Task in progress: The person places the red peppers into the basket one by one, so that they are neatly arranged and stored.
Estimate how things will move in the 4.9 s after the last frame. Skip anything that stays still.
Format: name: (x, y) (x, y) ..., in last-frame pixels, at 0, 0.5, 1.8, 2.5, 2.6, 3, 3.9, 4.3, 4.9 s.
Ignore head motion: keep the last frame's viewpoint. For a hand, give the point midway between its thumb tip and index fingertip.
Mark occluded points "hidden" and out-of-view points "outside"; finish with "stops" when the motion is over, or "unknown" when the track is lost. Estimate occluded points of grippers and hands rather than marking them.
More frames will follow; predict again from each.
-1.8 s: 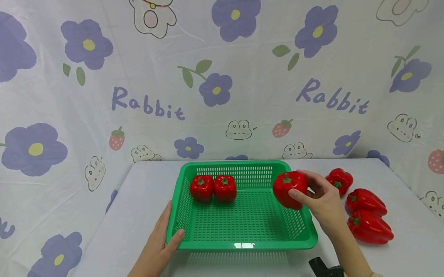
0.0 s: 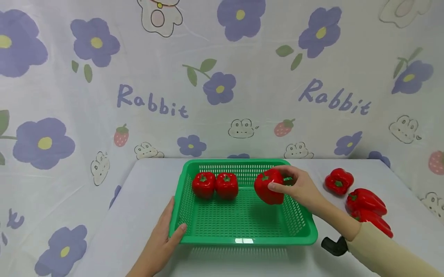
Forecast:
red bell pepper: (269, 186) (258, 185) (250, 185) stops
right hand: (271, 174) (260, 173) (253, 175) (254, 172) (254, 171) (254, 171) (258, 169) (279, 172) (337, 183)

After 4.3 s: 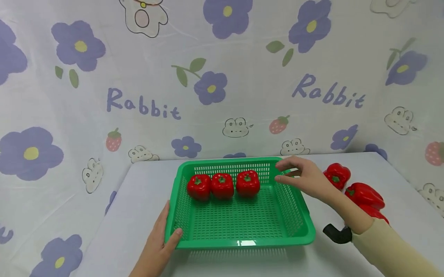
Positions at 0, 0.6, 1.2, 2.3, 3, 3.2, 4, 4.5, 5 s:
red bell pepper: (370, 215) (370, 215) (370, 215) (370, 215) (370, 215) (370, 215) (361, 224) stops
right hand: (275, 170) (334, 179) (380, 188) (357, 198) (356, 200) (355, 200) (352, 204) (351, 206) (354, 201)

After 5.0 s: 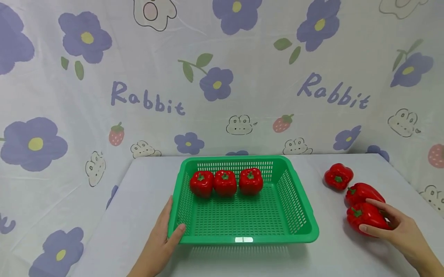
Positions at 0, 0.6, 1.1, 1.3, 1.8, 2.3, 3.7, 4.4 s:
red bell pepper: (367, 219) (368, 217) (368, 216) (368, 216) (367, 216) (366, 215) (359, 213) (352, 213)
right hand: (356, 201) (357, 198) (356, 197) (356, 197) (355, 197) (355, 196) (350, 195) (343, 196)

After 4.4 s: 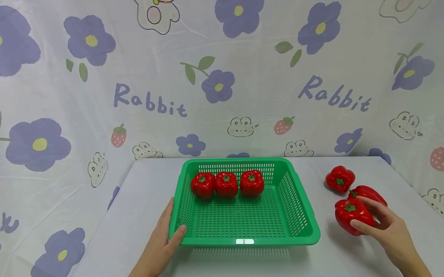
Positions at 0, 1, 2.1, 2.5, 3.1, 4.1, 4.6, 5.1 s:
red bell pepper: (354, 215) (342, 201) (220, 201) (206, 201) (202, 204) (198, 209) (199, 207) (200, 206)
right hand: (345, 199) (336, 187) (227, 190) (214, 191) (211, 195) stops

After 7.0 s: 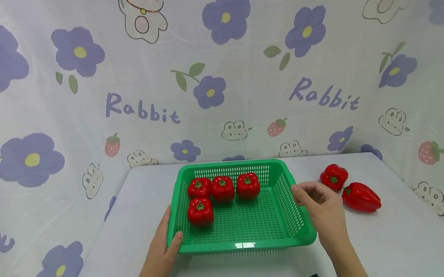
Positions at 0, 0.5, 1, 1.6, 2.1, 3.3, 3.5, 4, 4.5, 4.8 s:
red bell pepper: (361, 198) (361, 198) (361, 198) (361, 198) (359, 196) (359, 192) (359, 188) (350, 180) (336, 179) (328, 180)
right hand: (292, 181) (333, 182) (352, 182) (351, 179) (351, 180) (356, 178) (355, 175) (348, 168) (336, 168) (327, 170)

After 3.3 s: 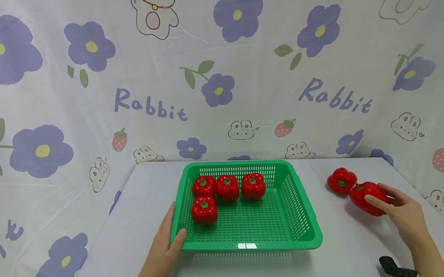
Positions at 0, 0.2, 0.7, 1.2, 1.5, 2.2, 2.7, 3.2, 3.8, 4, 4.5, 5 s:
red bell pepper: (368, 198) (369, 194) (361, 184) (346, 182) (338, 184) (326, 187) (309, 193) (294, 200) (274, 210) (258, 211) (237, 207) (233, 210)
right hand: (365, 183) (364, 180) (357, 172) (345, 172) (336, 174) (324, 177) (309, 184) (296, 189) (275, 196) (261, 198) (242, 194) (239, 200)

